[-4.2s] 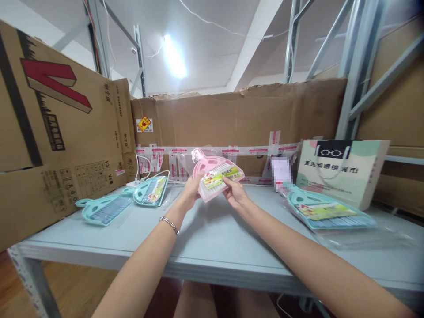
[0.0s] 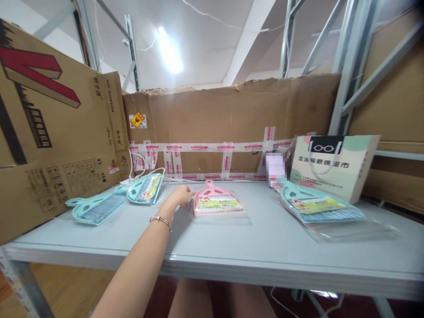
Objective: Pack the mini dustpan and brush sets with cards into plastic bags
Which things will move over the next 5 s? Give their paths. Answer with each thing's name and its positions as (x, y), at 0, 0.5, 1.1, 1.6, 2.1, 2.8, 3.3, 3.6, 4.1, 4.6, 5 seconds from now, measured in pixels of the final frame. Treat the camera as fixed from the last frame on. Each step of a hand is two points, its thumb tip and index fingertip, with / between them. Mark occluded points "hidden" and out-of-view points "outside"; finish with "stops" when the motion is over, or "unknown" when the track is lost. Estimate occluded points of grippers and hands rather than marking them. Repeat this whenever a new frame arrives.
pink mini dustpan: (216, 201) (216, 201) (211, 194) (215, 180) (239, 163) (216, 176) (189, 179) (179, 187) (179, 188) (187, 187) (194, 190)
pink brush with white bristles: (215, 195) (215, 195) (210, 189) (210, 175) (240, 160) (217, 172) (206, 192) (203, 199) (218, 197) (225, 196) (225, 196)
yellow-green printed card: (219, 205) (219, 205) (211, 198) (221, 184) (238, 206) (238, 206) (238, 206) (238, 206) (246, 203) (244, 198) (245, 197)
clear plastic bag: (220, 207) (220, 207) (212, 200) (213, 181) (175, 176) (166, 187) stops
left hand: (197, 195)/(192, 198) (194, 192)/(193, 197) (204, 190)/(199, 190) (194, 176)/(192, 180) (190, 178)/(190, 180) (215, 180)/(212, 169) (184, 180)/(186, 180) (174, 200)/(180, 199) (226, 213)/(226, 216) (205, 198)/(199, 195) (144, 189)/(129, 189)

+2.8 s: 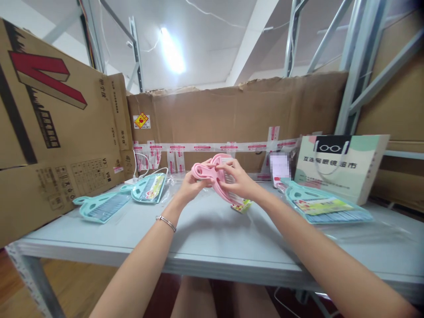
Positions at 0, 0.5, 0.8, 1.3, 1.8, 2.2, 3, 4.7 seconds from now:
pink mini dustpan: (219, 177) (192, 180) (182, 187) (182, 188) (190, 187) (188, 197) stops
pink brush with white bristles: (220, 172) (209, 192) (206, 199) (221, 198) (227, 198) stops
yellow-green printed card: (241, 205) (241, 205) (241, 205) (250, 203) (247, 199) (248, 198) (247, 202) (247, 202)
teal mini dustpan: (148, 189) (148, 189) (148, 189) (148, 189) (148, 189) (152, 188) (163, 184) (222, 163)
teal brush with blue bristles: (146, 186) (146, 186) (146, 186) (146, 186) (146, 186) (150, 184) (162, 181) hidden
yellow-green printed card: (154, 187) (154, 187) (154, 187) (154, 187) (154, 187) (158, 186) (171, 182) hidden
clear plastic bag: (152, 190) (152, 190) (152, 190) (152, 190) (152, 190) (155, 189) (161, 183) (165, 181)
left hand: (218, 180)/(215, 169) (187, 180)/(188, 180) (177, 200)/(183, 199) (229, 213)/(229, 216) (208, 198)/(202, 195) (147, 189)/(133, 189) (146, 175)/(134, 172) (157, 180)/(148, 180)

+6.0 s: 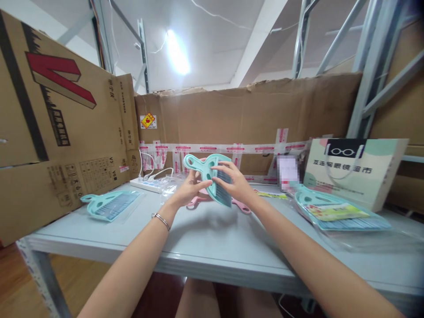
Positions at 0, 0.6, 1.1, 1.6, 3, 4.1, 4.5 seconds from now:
clear plastic bag: (170, 189) (170, 189) (170, 189) hidden (137, 185) stops
teal mini dustpan: (217, 178) (217, 186) (209, 189) (206, 188) (195, 189) stops
teal brush with blue bristles: (217, 175) (221, 178) (235, 185) (229, 193) (228, 192) (232, 193) (234, 193)
clear plastic bag: (166, 184) (166, 184) (166, 184) hidden (133, 182) stops
teal mini dustpan: (335, 212) (335, 212) (335, 212) (335, 212) (335, 212) (325, 193) (322, 188)
teal brush with blue bristles: (326, 205) (326, 205) (326, 205) (326, 205) (326, 205) (319, 186) (317, 181)
yellow-green printed card: (339, 212) (339, 212) (339, 212) (339, 212) (339, 212) (330, 196) (328, 192)
clear plastic bag: (349, 223) (349, 223) (349, 223) (349, 223) (349, 223) (339, 210) (336, 206)
left hand: (212, 183)/(207, 162) (209, 179)/(206, 169) (198, 195)/(195, 179) unknown
right hand: (212, 179)/(209, 171) (214, 177)/(210, 174) (244, 188)/(231, 190) (236, 198)/(224, 198) (241, 197)/(230, 199) unknown

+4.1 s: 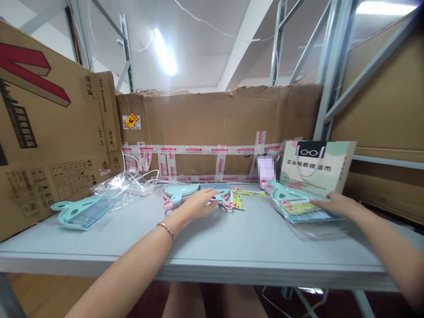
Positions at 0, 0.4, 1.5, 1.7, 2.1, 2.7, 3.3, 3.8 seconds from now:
teal mini dustpan: (295, 189) (294, 185) (210, 176) (226, 172) (225, 174) (210, 180) (204, 176) (185, 170)
teal brush with blue bristles: (290, 183) (289, 178) (206, 171) (221, 170) (220, 171) (208, 175) (211, 172) (216, 152)
yellow-green printed card: (299, 192) (298, 189) (221, 176) (238, 170) (236, 172) (242, 181) (250, 203) (250, 203)
clear plastic bag: (305, 203) (304, 201) (204, 177) (170, 169) (113, 186) (111, 193) stops
left hand: (217, 202)/(221, 195) (217, 195)/(220, 191) (200, 176)/(194, 176) (162, 168)/(156, 169) (150, 178)/(121, 171) (194, 172)/(193, 166) (203, 178)/(198, 168) (182, 166)/(175, 161)

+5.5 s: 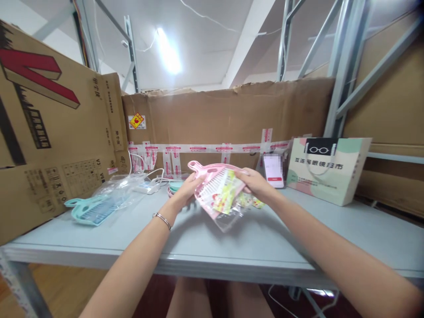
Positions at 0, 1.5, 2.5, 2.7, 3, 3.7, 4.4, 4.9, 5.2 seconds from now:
pink mini dustpan: (219, 188) hidden (218, 186) (209, 176) (199, 197) (200, 200) (198, 201) (206, 200) (207, 199)
pink brush with white bristles: (215, 181) hidden (220, 183) (240, 167) (253, 179) (250, 174) (201, 195) (206, 194) (207, 194)
yellow-green printed card: (227, 193) hidden (263, 199) stops
clear plastic bag: (228, 198) (127, 186) (121, 185) stops
left hand: (206, 174)/(205, 174) (170, 177)/(169, 181) (209, 182)/(207, 172) (195, 170)/(194, 164) (184, 166)/(192, 162) (190, 170)/(197, 166) (202, 176)/(206, 171) (206, 177)/(209, 169) (207, 178)/(210, 173)

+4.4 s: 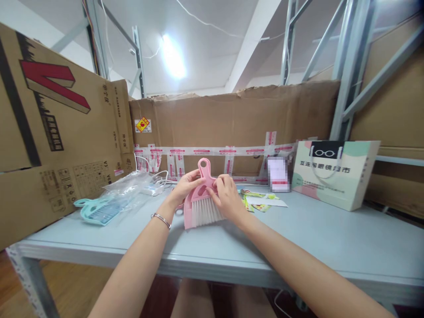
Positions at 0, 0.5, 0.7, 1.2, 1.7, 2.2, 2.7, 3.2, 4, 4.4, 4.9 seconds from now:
pink mini dustpan: (203, 202) (210, 201) (211, 201) (212, 196) (212, 196) (212, 199) (208, 191) (205, 181) (208, 178) (211, 177) (217, 179)
pink brush with white bristles: (205, 196) (210, 196) (211, 196) (212, 192) (212, 192) (211, 192) (206, 185) (200, 176) (201, 172) (205, 171) (211, 173)
yellow-green printed card: (266, 201) (266, 201) (266, 201) (266, 201) (266, 201) (266, 201) (256, 197) (206, 190) (202, 181) (206, 183) (215, 185)
left hand: (207, 178)/(210, 173) (210, 179)/(213, 171) (211, 180)/(215, 175) (211, 182)/(212, 185) (212, 181)/(214, 181) (210, 186)/(211, 182) (203, 180)/(203, 178) (195, 174)/(196, 174) (207, 181)/(202, 172) (212, 182)/(206, 174) (219, 188)/(212, 176)
right hand: (209, 187)/(212, 188) (211, 181)/(216, 176) (211, 179)/(212, 180) (214, 174)/(208, 177) (216, 174)/(212, 182) (236, 175)/(233, 175) (257, 201)/(262, 196) (223, 191)/(214, 189) (230, 180)/(231, 172) (221, 180)/(219, 180) (221, 181)/(227, 176)

